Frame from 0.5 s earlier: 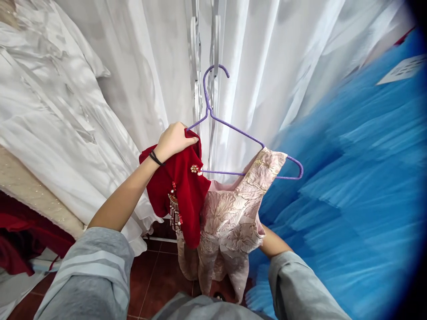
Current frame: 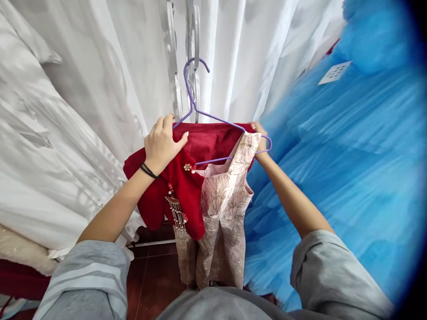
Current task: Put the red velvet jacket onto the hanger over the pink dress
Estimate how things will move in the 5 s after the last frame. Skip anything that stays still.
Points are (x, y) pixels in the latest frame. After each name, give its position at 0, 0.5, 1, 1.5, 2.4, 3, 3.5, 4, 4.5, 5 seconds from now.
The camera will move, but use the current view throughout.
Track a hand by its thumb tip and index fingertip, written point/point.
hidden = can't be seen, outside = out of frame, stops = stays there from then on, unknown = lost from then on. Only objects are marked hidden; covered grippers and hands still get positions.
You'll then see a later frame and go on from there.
red velvet jacket: (181, 173) (179, 175) (224, 173) (225, 219) (226, 239) (202, 199) (204, 200) hidden (242, 214) (229, 198)
pink brocade dress: (217, 213) (218, 208) (220, 210) (209, 257) stops
left hand: (183, 135)/(175, 119) (241, 152)/(240, 144) (231, 149)/(229, 150) (222, 141)/(219, 146) (174, 149)/(182, 140) (167, 120)/(161, 129) (167, 120)/(169, 122) (194, 146)/(190, 148) (198, 168)/(197, 147) (188, 161)/(178, 173)
right hand: (240, 138)/(239, 133) (277, 119)/(273, 114) (288, 136)/(282, 132) (253, 161)/(254, 154) (239, 151)/(235, 130) (217, 118)/(210, 117) (225, 112)/(225, 116) (236, 163)/(228, 165) (175, 218)/(171, 200) (250, 209)/(230, 209)

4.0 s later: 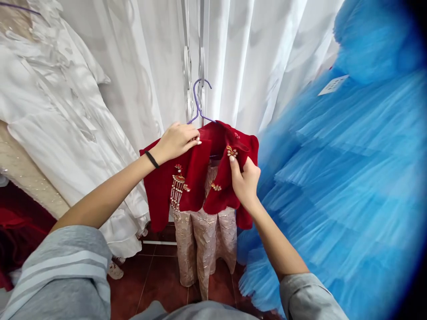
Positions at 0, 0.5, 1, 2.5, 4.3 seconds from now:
red velvet jacket: (200, 169) (217, 166) (208, 165) hidden (198, 265)
left hand: (199, 141)/(196, 143) (202, 159)/(201, 142) (194, 154)/(185, 163) unknown
right hand: (230, 154)/(226, 157) (180, 200)/(178, 186) (249, 204)/(231, 204) unknown

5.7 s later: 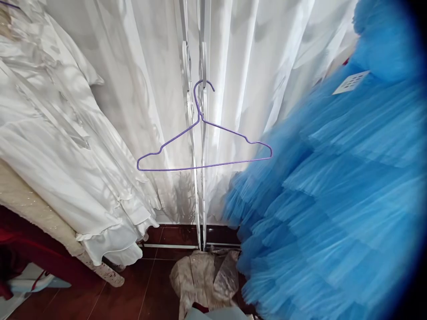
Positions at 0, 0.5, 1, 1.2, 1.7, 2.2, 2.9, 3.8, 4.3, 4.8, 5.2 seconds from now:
red velvet jacket: (200, 308) (200, 308) (200, 308) (200, 308) (200, 308) (200, 308) (200, 308) (200, 308) (205, 276) (207, 264) (213, 260)
pink brocade dress: hidden hidden (186, 243) (183, 240) (205, 229) (215, 216) (213, 231) (206, 210) stops

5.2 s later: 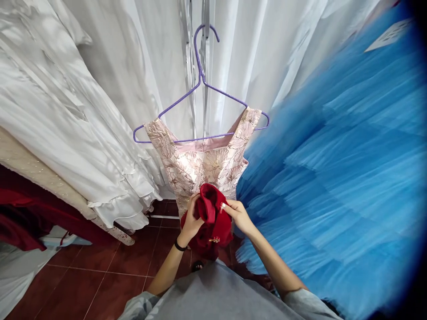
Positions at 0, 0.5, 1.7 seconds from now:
red velvet jacket: (210, 222) (252, 206) (95, 141)
left hand: (208, 213)/(201, 196) (178, 210)/(175, 208) (89, 130)/(87, 125)
right hand: (220, 204)/(220, 212) (300, 174)/(299, 175) (129, 81)/(144, 85)

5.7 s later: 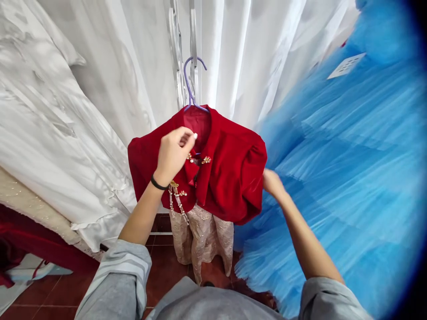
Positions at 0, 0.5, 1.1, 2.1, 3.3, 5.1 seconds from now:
red velvet jacket: (204, 164) (193, 166) (195, 169) (203, 171) (195, 169) hidden
left hand: (195, 134)/(194, 138) (177, 116)/(177, 114) (172, 124)/(170, 122) (199, 131)/(200, 127) (166, 153)/(168, 152) (168, 193)/(176, 196)
right hand: (253, 170)/(250, 164) (225, 115)/(217, 118) (210, 117)/(211, 119) (177, 177)/(178, 163) (212, 201)/(216, 197) unknown

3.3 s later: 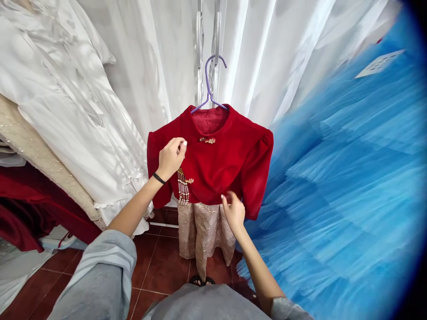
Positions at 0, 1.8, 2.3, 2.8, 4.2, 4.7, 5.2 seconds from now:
red velvet jacket: (208, 160) hidden (223, 268) (223, 268) hidden hidden hidden
pink brocade dress: (206, 229) (206, 229) (206, 193) (205, 194) hidden hidden (197, 235)
left hand: (183, 144)/(184, 144) (180, 184)/(186, 188) (180, 190)/(177, 198) (156, 148)/(149, 135) unknown

